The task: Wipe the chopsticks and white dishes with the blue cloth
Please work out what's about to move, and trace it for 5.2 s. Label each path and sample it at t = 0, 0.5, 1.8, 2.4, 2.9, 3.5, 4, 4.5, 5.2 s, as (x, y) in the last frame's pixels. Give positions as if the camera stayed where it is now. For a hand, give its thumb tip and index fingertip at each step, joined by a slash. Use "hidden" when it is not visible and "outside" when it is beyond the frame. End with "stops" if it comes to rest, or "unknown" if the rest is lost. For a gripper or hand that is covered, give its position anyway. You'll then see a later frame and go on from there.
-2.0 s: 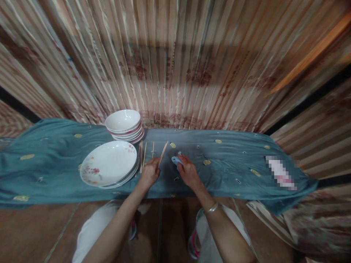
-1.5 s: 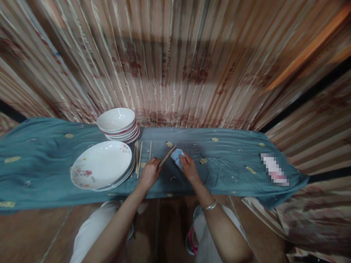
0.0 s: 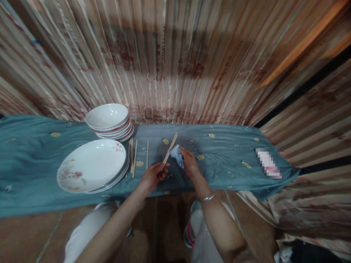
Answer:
pair of wooden chopsticks: (169, 152) (164, 146) (172, 152) (169, 148) (163, 144) (164, 145) (168, 148) (167, 146) (162, 145)
small blue cloth: (177, 155) (180, 150) (168, 160) (164, 162) (168, 162) (167, 162) (175, 155) (174, 155) (171, 157)
left hand: (167, 163)/(169, 165) (163, 160)/(166, 160) (168, 165)/(170, 164) (165, 161)/(166, 161) (162, 157)/(162, 157) (162, 158)/(163, 157) (167, 160)/(169, 160) (165, 160)/(168, 160) (162, 158)/(163, 157)
right hand: (179, 148)/(178, 153) (184, 147)/(175, 146) (169, 152)/(166, 152) (166, 154)/(159, 154) (170, 153)/(167, 149) (164, 158)/(162, 158) (180, 148)/(182, 158) (178, 149)/(177, 154) (178, 152)/(177, 152)

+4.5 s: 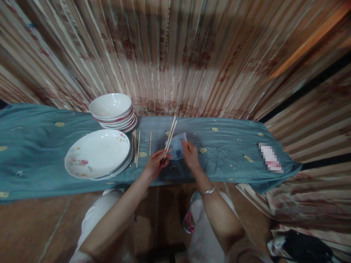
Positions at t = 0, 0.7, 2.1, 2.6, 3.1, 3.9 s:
pair of wooden chopsticks: (171, 137) (166, 136) (174, 141) (176, 143) (176, 144) (182, 149)
small blue cloth: (177, 146) (174, 148) hidden (173, 151) (172, 152) (185, 144)
left hand: (169, 151)/(171, 152) (165, 148)/(166, 148) (171, 153)/(171, 157) (172, 154)/(172, 159) (173, 155)/(171, 160) (179, 160)/(179, 164)

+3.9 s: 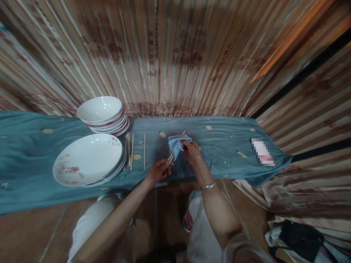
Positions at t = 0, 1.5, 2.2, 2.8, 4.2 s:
pair of wooden chopsticks: (175, 150) (174, 148) (170, 144) (175, 147) (174, 146)
small blue cloth: (178, 144) (174, 145) (165, 153) (175, 146) (172, 147)
left hand: (172, 161)/(173, 165) (170, 161)/(172, 164) (166, 158)/(164, 162) (169, 160)/(169, 161) (169, 160)/(170, 163)
right hand: (180, 140)/(183, 143) (177, 142)/(179, 145) (166, 151)/(170, 152) (177, 143)/(181, 145) (174, 144)/(177, 147)

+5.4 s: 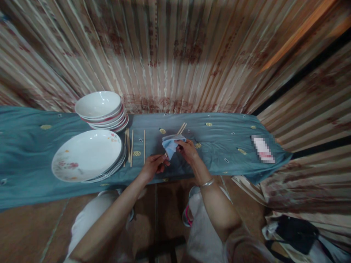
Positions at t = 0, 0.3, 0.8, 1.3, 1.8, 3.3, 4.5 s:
small blue cloth: (172, 144) (177, 140) (186, 136) (180, 138) (169, 147) (183, 138) (170, 145)
right hand: (174, 141)/(178, 143) (180, 138)/(184, 139) (189, 132)/(192, 135) (183, 135)/(186, 138) (170, 144)/(173, 145) (186, 135)/(189, 136) (173, 142)/(175, 144)

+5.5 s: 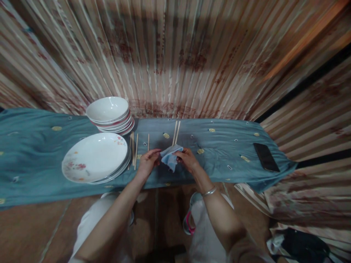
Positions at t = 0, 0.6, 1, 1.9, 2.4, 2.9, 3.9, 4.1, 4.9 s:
pair of wooden chopsticks: (174, 142) (162, 152) (162, 153) (157, 152) (162, 154) (166, 157) (166, 167) (167, 168) (159, 162)
small blue cloth: (171, 156) (164, 170) (165, 171) (163, 179) (165, 176) (167, 172) (168, 175) (168, 174) (165, 182)
left hand: (162, 153)/(162, 152) (165, 154)/(165, 155) (166, 155)/(165, 156) (161, 150)/(157, 153) (166, 154)/(163, 155) (168, 157)/(167, 156) (165, 153)/(164, 153) (165, 154)/(166, 154) (160, 149)/(158, 150)
right hand: (173, 153)/(175, 155) (164, 166)/(166, 167) (165, 167)/(168, 169) (163, 176)/(165, 176) (165, 171)/(167, 172) (167, 166)/(169, 167) (166, 170)/(168, 170) (166, 168)/(169, 168) (163, 177)/(166, 178)

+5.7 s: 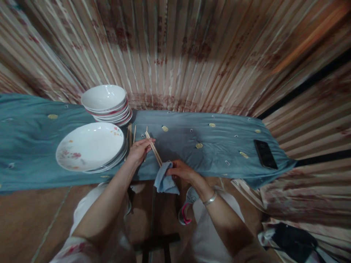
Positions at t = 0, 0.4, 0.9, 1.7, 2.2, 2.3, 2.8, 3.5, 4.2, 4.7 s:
pair of wooden chopsticks: (155, 152) (159, 152) (168, 156) (165, 152) (163, 149) (164, 150) (170, 153) (174, 151) (190, 142) (213, 140)
small blue cloth: (166, 179) (167, 177) (170, 170) (171, 171) (182, 172) (184, 169) (195, 165) (202, 167) (199, 145) (230, 161)
left hand: (155, 140)/(154, 140) (158, 140)/(158, 141) (168, 145)/(168, 145) (164, 139)/(163, 140) (157, 136)/(156, 137) (158, 137)/(157, 137) (167, 139)/(165, 141) (172, 140)/(171, 141) (181, 145)/(179, 140) (180, 155)/(183, 150)
right hand: (164, 174)/(165, 174) (165, 172)/(167, 173) (168, 163)/(171, 164) (170, 166)/(170, 166) (180, 168)/(181, 171) (183, 165)/(183, 168) (187, 154)/(184, 159) (178, 158)/(177, 159) (194, 149)/(194, 151) (213, 144)/(215, 146)

